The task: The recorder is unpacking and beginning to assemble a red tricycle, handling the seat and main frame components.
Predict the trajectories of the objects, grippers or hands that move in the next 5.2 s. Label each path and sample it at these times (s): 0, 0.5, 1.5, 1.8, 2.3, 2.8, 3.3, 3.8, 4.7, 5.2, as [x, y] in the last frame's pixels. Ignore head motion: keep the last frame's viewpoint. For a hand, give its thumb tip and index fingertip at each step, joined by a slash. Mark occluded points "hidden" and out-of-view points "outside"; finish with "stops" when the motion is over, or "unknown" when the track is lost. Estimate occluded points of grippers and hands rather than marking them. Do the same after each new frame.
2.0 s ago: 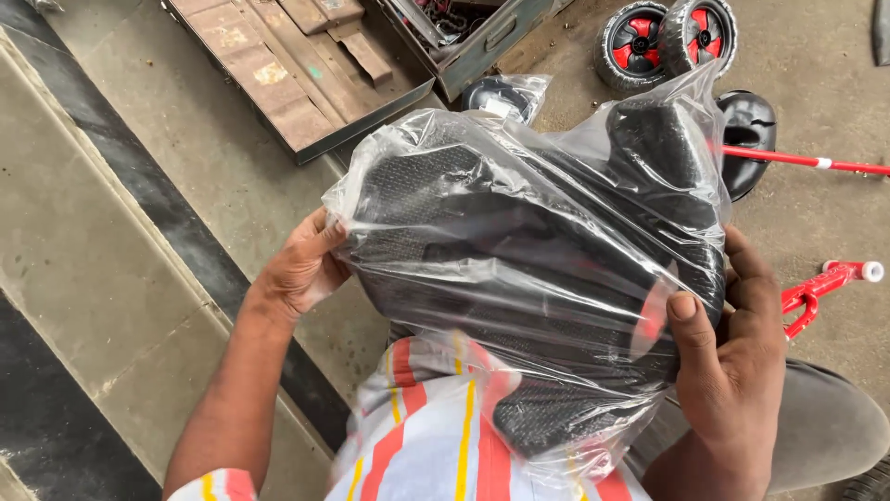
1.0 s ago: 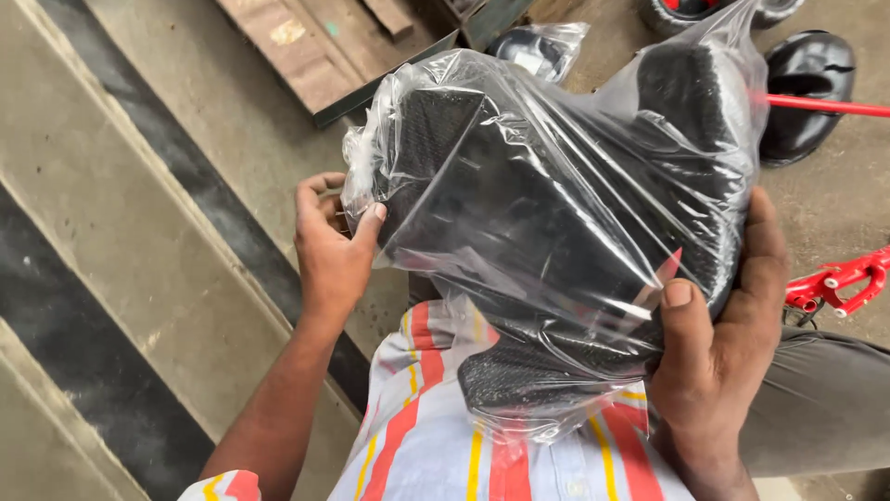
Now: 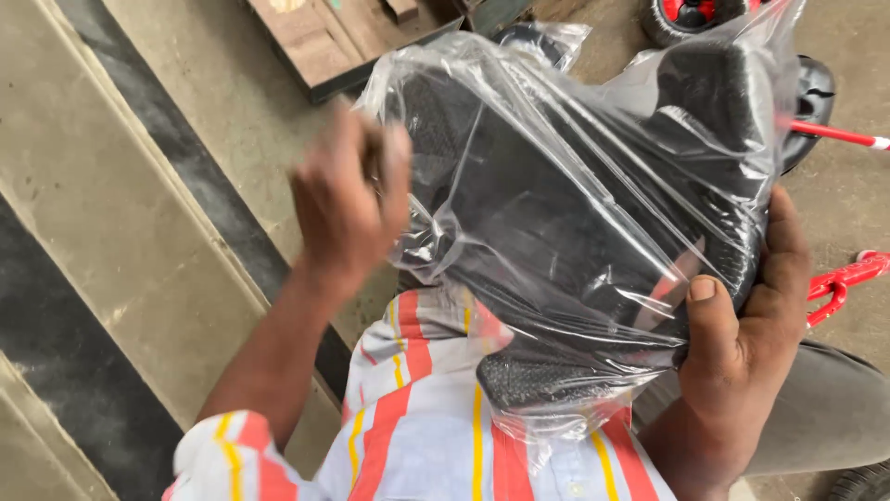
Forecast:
black tricycle seat in clear plastic bag: [584, 223] [569, 223] [540, 229] [548, 235] [559, 227] [330, 129] [294, 137] [277, 144] [317, 95] [317, 95]
left hand: [402, 125]/[380, 149] [451, 64]/[446, 67] [476, 170]/[498, 121] [531, 158]/[525, 97] [506, 155]/[516, 24] [281, 233]/[258, 203] [291, 210]/[256, 224] [262, 211]/[239, 234] [261, 223]/[254, 227] [579, 91]/[539, 37]
right hand: [706, 279]/[773, 196] [714, 279]/[779, 200] [686, 286]/[733, 213] [722, 304]/[731, 204] [712, 287]/[751, 195] [359, 201]/[298, 154] [670, 198]/[682, 183] [552, 234]/[550, 223] [544, 237]/[550, 234] [570, 214]/[571, 216]

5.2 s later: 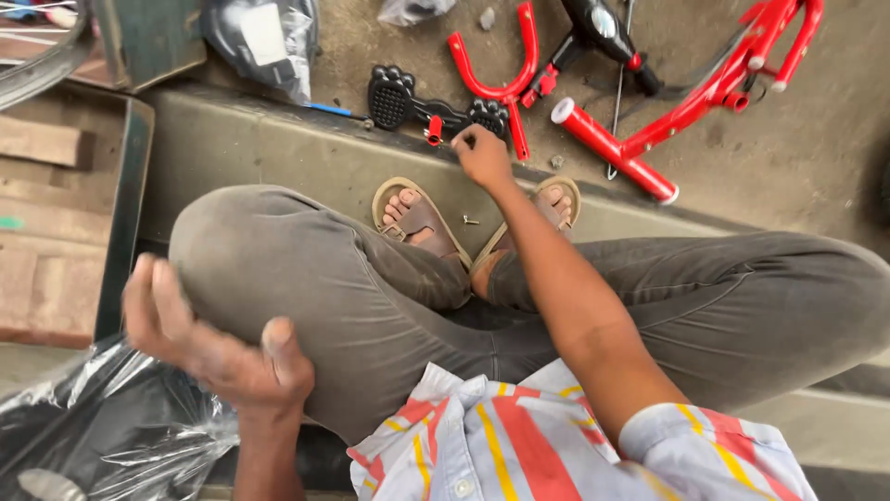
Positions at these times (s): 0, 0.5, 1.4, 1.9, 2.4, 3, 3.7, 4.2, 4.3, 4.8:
black paw-shaped footrest with red tube: [438, 117] [449, 122] [542, 229] [529, 266] [493, 213] [512, 227] [493, 216] [499, 220] [500, 215] [494, 212]
left hand: [249, 343]/[144, 290] [309, 298]/[240, 258] [598, 229]/[616, 150] [549, 171]/[569, 172] [566, 188]/[557, 183] [567, 180]/[557, 176] [570, 190]/[561, 188] [574, 191]/[564, 190] [576, 197]/[567, 196] [583, 196]/[574, 196]
right hand: [455, 139]/[459, 136] [426, 138]/[447, 122] [575, 245]/[574, 187] [591, 220]/[584, 199] [570, 210]/[565, 193] [567, 216]/[548, 218] [547, 224]/[553, 205] [547, 228]/[561, 211] [543, 229]/[552, 209] [550, 224]/[556, 214]

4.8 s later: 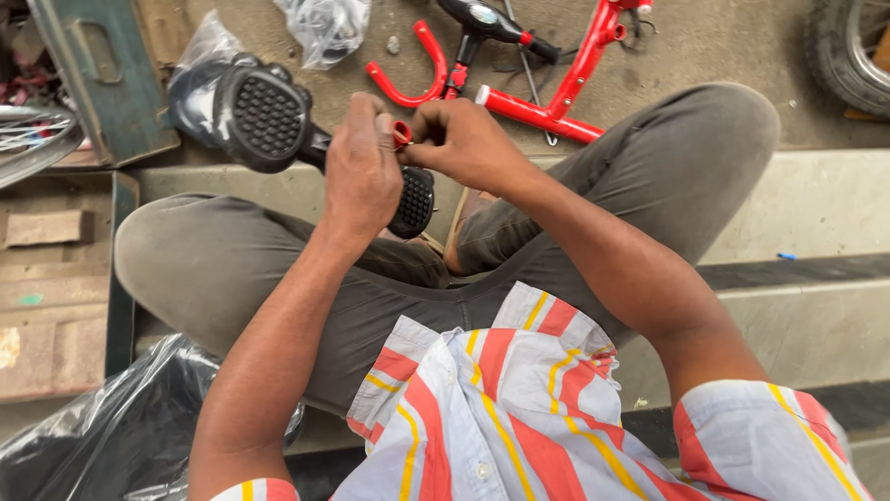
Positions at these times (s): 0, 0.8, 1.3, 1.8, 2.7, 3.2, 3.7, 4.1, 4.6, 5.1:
black paw-shaped footrest with red tube: [330, 153] [335, 154] [331, 150] [326, 146] [351, 122] [332, 87] [320, 121] [299, 184] [281, 346] [340, 363]
red tricycle main frame: [590, 53] [590, 53] [590, 53] [590, 53] [590, 53] [624, 10] outside outside [266, 164] [296, 239]
left hand: [387, 114]/[385, 118] [386, 114]/[385, 118] [390, 116]/[388, 120] [387, 111]/[385, 115] [341, 66]/[357, 80] [314, 68]/[337, 84] [313, 57]/[329, 68] [215, 97]/[242, 104] [176, 308]/[212, 296] [275, 335]/[286, 314]
right hand: [406, 157]/[415, 151] [411, 156]/[415, 157] [413, 161]/[417, 156] [413, 148]/[410, 160] [515, 35]/[518, 41] [583, 72]/[603, 78] outside [579, 17]/outside [444, 226]/[426, 198] [444, 200]/[404, 195]

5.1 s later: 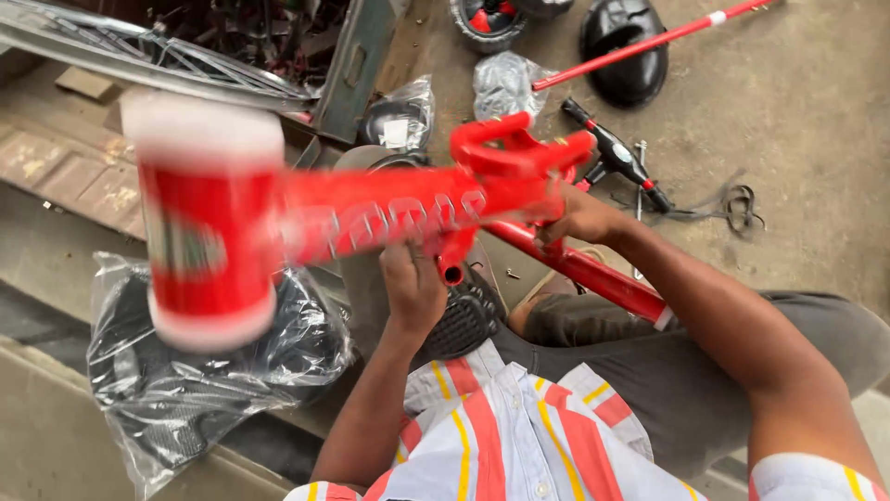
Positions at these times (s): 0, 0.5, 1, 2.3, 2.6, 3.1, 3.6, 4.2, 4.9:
black paw-shaped footrest with red tube: [448, 285] [403, 259] [362, 240] [351, 278] [353, 289] [349, 256] [349, 248] [362, 268] [362, 285]
red tricycle main frame: [438, 202] [447, 253] [469, 256] [432, 177] [434, 177] [484, 257] [485, 240] [498, 232] [531, 215]
left hand: [422, 231]/[433, 226] [437, 267]/[435, 265] [443, 279]/[436, 269] [408, 251]/[385, 242] [433, 267]/[401, 246] [369, 244]/[395, 232] [392, 262]/[390, 245] [428, 269]/[411, 254] [440, 271]/[428, 265]
right hand: [552, 243]/[523, 223] [554, 244]/[533, 217] [540, 244]/[537, 207] [561, 211]/[548, 185] [563, 220]/[549, 200] [545, 223]/[525, 190] [538, 220]/[528, 190] [534, 235]/[521, 204] [518, 221]/[499, 226]

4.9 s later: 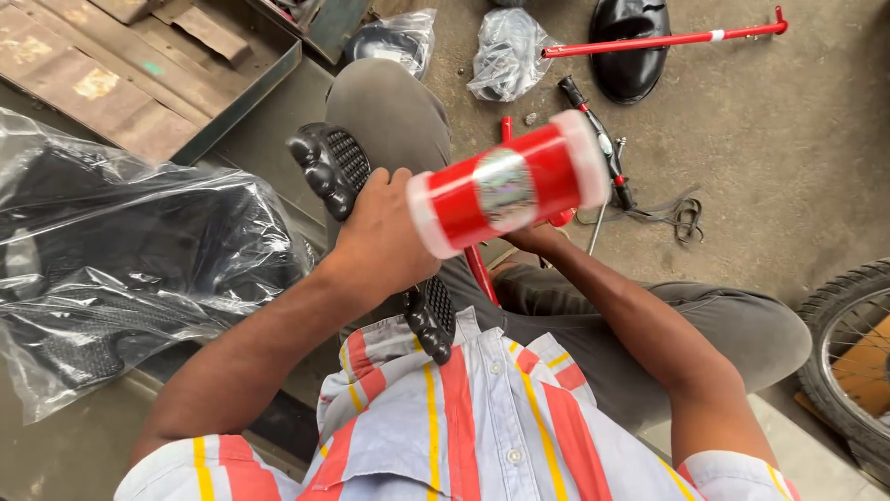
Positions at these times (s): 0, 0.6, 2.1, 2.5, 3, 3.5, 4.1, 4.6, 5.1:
black paw-shaped footrest with red tube: [378, 244] [381, 245] [364, 264] [186, 280] [207, 295] stops
red tricycle main frame: [521, 202] [469, 178] [513, 188] [508, 118] [540, 124] [523, 167] [547, 209] [555, 183] [548, 184]
left hand: [435, 239]/[424, 227] [449, 217]/[430, 198] [398, 232]/[377, 212] [200, 267]/[189, 278] [245, 336]/[208, 306] [507, 205]/[477, 168] [491, 236]/[480, 221] [518, 234]/[479, 217] [503, 219]/[472, 221]
right hand: [506, 203]/[482, 200] [486, 232]/[479, 230] [496, 225]/[496, 211] [510, 206]/[519, 193] [522, 197]/[535, 170] [529, 220]/[534, 196] [532, 240]/[529, 231] [538, 230]/[557, 142] [511, 205]/[517, 182]

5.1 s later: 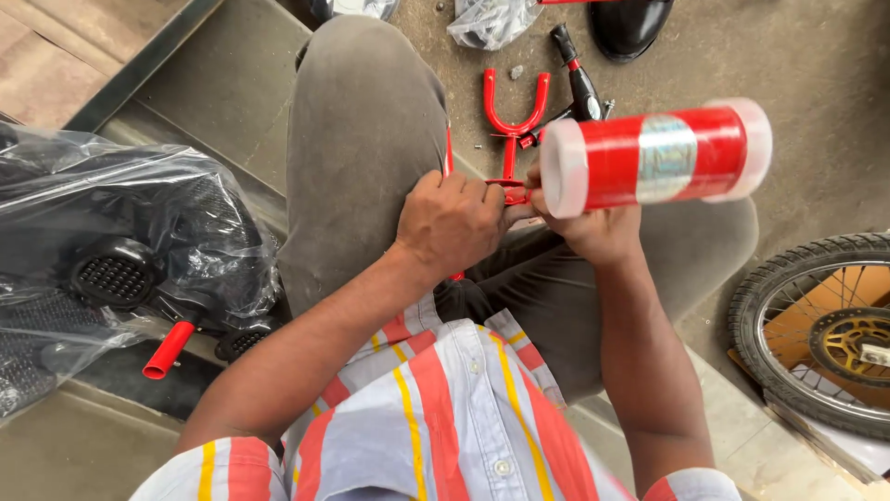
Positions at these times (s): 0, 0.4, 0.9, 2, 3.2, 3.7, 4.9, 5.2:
red tricycle main frame: [577, 181] [570, 173] [578, 161] [562, 113] [665, 264] [635, 246] [600, 219] [596, 221]
left hand: [519, 213]/[484, 213] [526, 201]/[481, 210] [517, 201]/[479, 182] [517, 170]/[475, 168] [576, 279]/[570, 210] [528, 234]/[523, 228] [532, 242]/[511, 229] [533, 232]/[584, 146]
right hand: [531, 201]/[542, 174] [521, 180]/[533, 151] [546, 180]/[550, 150] [503, 99]/[518, 109] [686, 308]/[652, 234] [640, 276]/[642, 244] [512, 241]/[585, 228] [520, 240]/[587, 222]

